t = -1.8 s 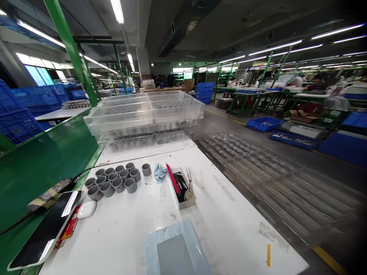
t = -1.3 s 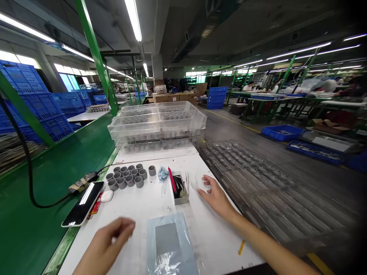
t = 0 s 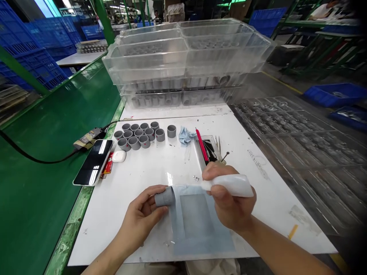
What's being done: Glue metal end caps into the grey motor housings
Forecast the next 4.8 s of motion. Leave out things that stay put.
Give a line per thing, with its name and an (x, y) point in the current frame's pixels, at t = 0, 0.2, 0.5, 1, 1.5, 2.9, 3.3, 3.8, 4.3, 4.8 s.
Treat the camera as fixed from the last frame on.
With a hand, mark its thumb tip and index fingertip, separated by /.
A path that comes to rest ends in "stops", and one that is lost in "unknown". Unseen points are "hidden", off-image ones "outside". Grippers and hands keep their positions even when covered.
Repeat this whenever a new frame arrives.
white glue bottle: (231, 185) (223, 180) (210, 187) (199, 190) (198, 188) (204, 187) (198, 186) (196, 184) (195, 184) (199, 181)
left hand: (165, 207)/(164, 191) (166, 207)/(163, 195) (163, 201)/(163, 192) (163, 200)/(165, 192) (163, 200)/(164, 192) (165, 200)/(163, 188) (167, 203)/(165, 190) (167, 204)/(164, 190) (167, 204)/(165, 191) (166, 205)/(163, 204)
right hand: (211, 186)/(205, 178) (213, 178)/(202, 176) (201, 187)/(189, 184) (190, 191)/(186, 197) (189, 190)/(187, 198) (198, 189)/(186, 189) (189, 187)/(183, 187) (187, 185)/(182, 188) (186, 184)/(185, 194) (192, 181)/(186, 190)

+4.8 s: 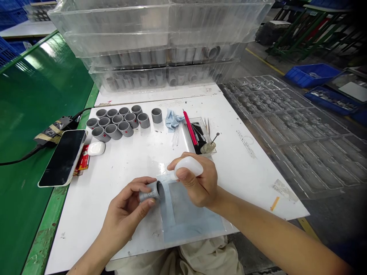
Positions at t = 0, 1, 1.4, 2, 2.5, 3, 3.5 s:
left hand: (152, 196)/(149, 195) (154, 199)/(152, 180) (156, 199)/(154, 181) (156, 199)/(153, 181) (154, 202)/(149, 194) (155, 203)/(150, 205) (155, 204)/(150, 201)
right hand: (178, 169)/(172, 179) (176, 166)/(178, 184) (176, 169)/(173, 180) (175, 166)/(175, 184) (176, 164)/(175, 182) (172, 167)/(172, 183) (172, 163)/(169, 177)

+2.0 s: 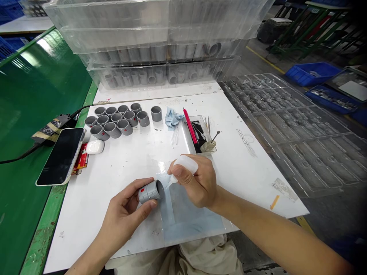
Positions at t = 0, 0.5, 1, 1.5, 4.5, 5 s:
grey motor housing: (150, 192) (149, 190) (150, 193) (150, 194) hidden (159, 202)
white glue bottle: (184, 167) (185, 164) (182, 166) (182, 163) (230, 137) (230, 137)
metal end cap: hidden hidden hidden hidden (265, 167) (219, 185)
left hand: (155, 197)/(153, 180) (154, 200)/(148, 193) (155, 202)/(149, 204) (155, 202)/(150, 200) unknown
right hand: (175, 164)/(175, 182) (176, 162)/(175, 180) (172, 165)/(171, 182) (172, 161)/(168, 175) (278, 172)/(268, 163) (228, 189)/(219, 179)

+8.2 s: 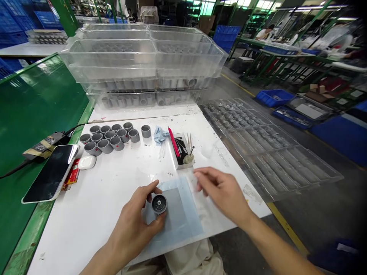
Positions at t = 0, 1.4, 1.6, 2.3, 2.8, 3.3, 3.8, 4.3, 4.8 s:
grey motor housing: (159, 205) (157, 198) (160, 203) (165, 211) (163, 209) (164, 209) (150, 209) (149, 216) (139, 222)
white glue bottle: (209, 150) (209, 150) (209, 150) (209, 150) (209, 150) (209, 150) (209, 150) (226, 148) (196, 161)
metal end cap: (159, 203) (157, 200) hidden hidden hidden hidden hidden (153, 207) (135, 209)
thin metal rod tool: (192, 152) (169, 187) (206, 153) (186, 181) (169, 203) (206, 170) (194, 153) stops
left hand: (158, 210)/(159, 183) (157, 208)/(153, 181) (158, 210)/(157, 186) (156, 218)/(166, 194) (157, 215)/(163, 192) (156, 214)/(163, 192) (142, 217)/(153, 189) (145, 222)/(141, 193) (134, 224)/(138, 199)
right hand: (195, 177)/(191, 174) (174, 185)/(167, 183) (211, 155)/(210, 154) unknown

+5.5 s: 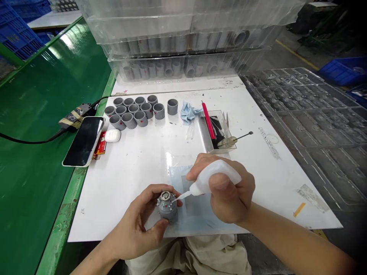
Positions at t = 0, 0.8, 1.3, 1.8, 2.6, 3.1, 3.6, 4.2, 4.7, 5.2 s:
grey motor housing: (167, 209) (168, 209) (168, 209) (167, 209) (170, 217) (169, 219) (162, 207) (163, 207) (163, 207) (162, 212)
white glue bottle: (215, 177) (210, 178) (212, 179) (222, 177) (264, 130) (261, 131) stops
metal end cap: (166, 200) (166, 200) (166, 201) (166, 200) (173, 211) (176, 215) (164, 194) (165, 194) (165, 194) (164, 200)
left hand: (166, 220)/(172, 191) (165, 221)/(172, 192) (166, 222)/(172, 192) (167, 222)/(173, 191) (164, 231)/(179, 203) (164, 233)/(177, 197) (161, 215)/(164, 179) (163, 214)/(164, 176) (163, 216)/(165, 186) (161, 218)/(169, 183)
right hand: (212, 175)/(191, 183) (206, 179)/(186, 185) (207, 181)/(187, 183) (225, 173)/(198, 177) (262, 129)/(268, 122) (178, 179)/(174, 177) (171, 171)/(173, 175) (176, 199)/(172, 199) (176, 200)/(169, 200) (262, 155)/(263, 147)

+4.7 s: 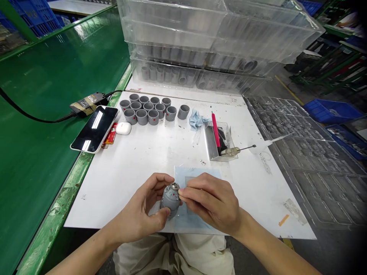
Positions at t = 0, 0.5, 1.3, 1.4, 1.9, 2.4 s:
metal end cap: (173, 189) (174, 194) (179, 196) stops
thin metal rod tool: (247, 148) (247, 148) (278, 151) (289, 159) (233, 201) (217, 201)
left hand: (168, 210)/(175, 182) (170, 210)/(179, 179) (186, 206)/(186, 197) (185, 205)/(186, 197) (185, 201)/(187, 195) (184, 203)/(192, 180)
right hand: (185, 195)/(180, 193) (263, 165)/(265, 159) (278, 154)/(287, 150) (294, 160)/(302, 157) (244, 203)/(247, 200) (225, 205)/(227, 199)

